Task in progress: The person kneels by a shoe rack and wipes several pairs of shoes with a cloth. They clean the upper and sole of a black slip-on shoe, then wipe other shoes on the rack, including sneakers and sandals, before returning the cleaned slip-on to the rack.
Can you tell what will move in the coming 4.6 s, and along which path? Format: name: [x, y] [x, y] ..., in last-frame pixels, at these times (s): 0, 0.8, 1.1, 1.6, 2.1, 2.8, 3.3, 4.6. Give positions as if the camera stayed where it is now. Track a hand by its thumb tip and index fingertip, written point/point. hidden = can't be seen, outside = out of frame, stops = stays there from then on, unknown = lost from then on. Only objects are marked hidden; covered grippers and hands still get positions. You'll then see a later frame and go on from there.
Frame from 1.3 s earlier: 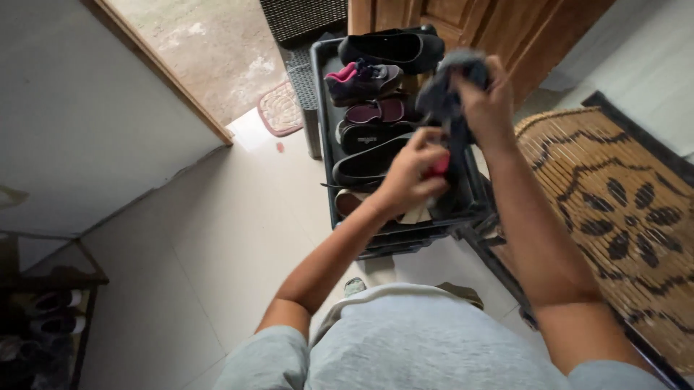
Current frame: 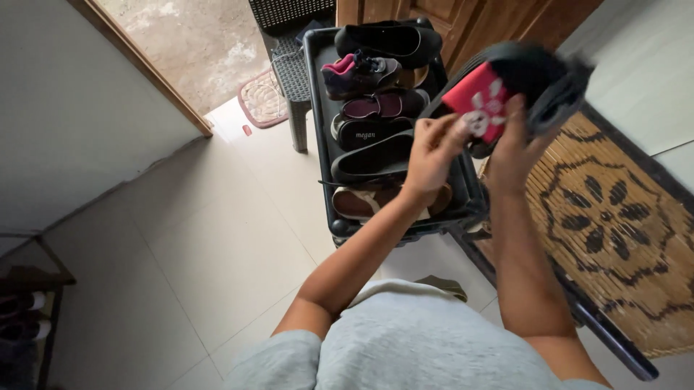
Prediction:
black slide sandal with red strap: [486, 100] [472, 88] [448, 78] [439, 113] [419, 107] [461, 155] [465, 176] [458, 97]
dark grey cloth: [562, 95] [520, 92] [465, 125] [470, 105] [473, 88] [477, 69] [502, 87] [521, 110]
left hand: [463, 125]/[460, 115] [433, 107]/[443, 76] [406, 92]/[419, 67] [444, 134]/[443, 109] [453, 148]/[428, 94] [460, 182]/[468, 167] [456, 195]/[465, 193] [458, 109]/[440, 91]
right hand: [510, 81]/[562, 90] [500, 93]/[527, 80] [452, 132]/[473, 119] [452, 120]/[468, 96] [466, 107]/[475, 79] [458, 76]/[471, 49] [489, 93]/[510, 80] [541, 100]/[527, 93]

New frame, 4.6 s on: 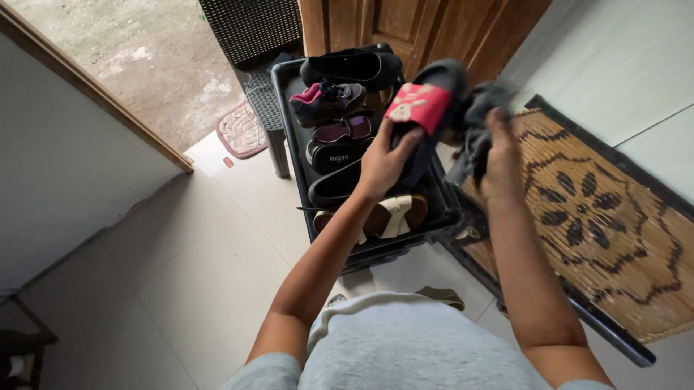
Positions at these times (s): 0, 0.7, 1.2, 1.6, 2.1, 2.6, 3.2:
black slide sandal with red strap: [421, 117] [401, 99] [435, 136] [436, 137] [421, 126] [396, 98] [426, 118]
dark grey cloth: [478, 125] [409, 142] [480, 60] [482, 82] [446, 146] [438, 154] [454, 171]
left hand: [422, 129]/[404, 113] [399, 115]/[397, 101] [427, 145]/[431, 132] [429, 152]/[432, 145] [435, 142]/[444, 151] [389, 104]/[389, 96] [433, 140]/[419, 112]
right hand: [493, 115]/[482, 108] [404, 150]/[414, 127] [487, 46]/[493, 34] [471, 85]/[474, 73] [443, 141]/[459, 117] [428, 165]/[435, 137] [461, 160]/[451, 163]

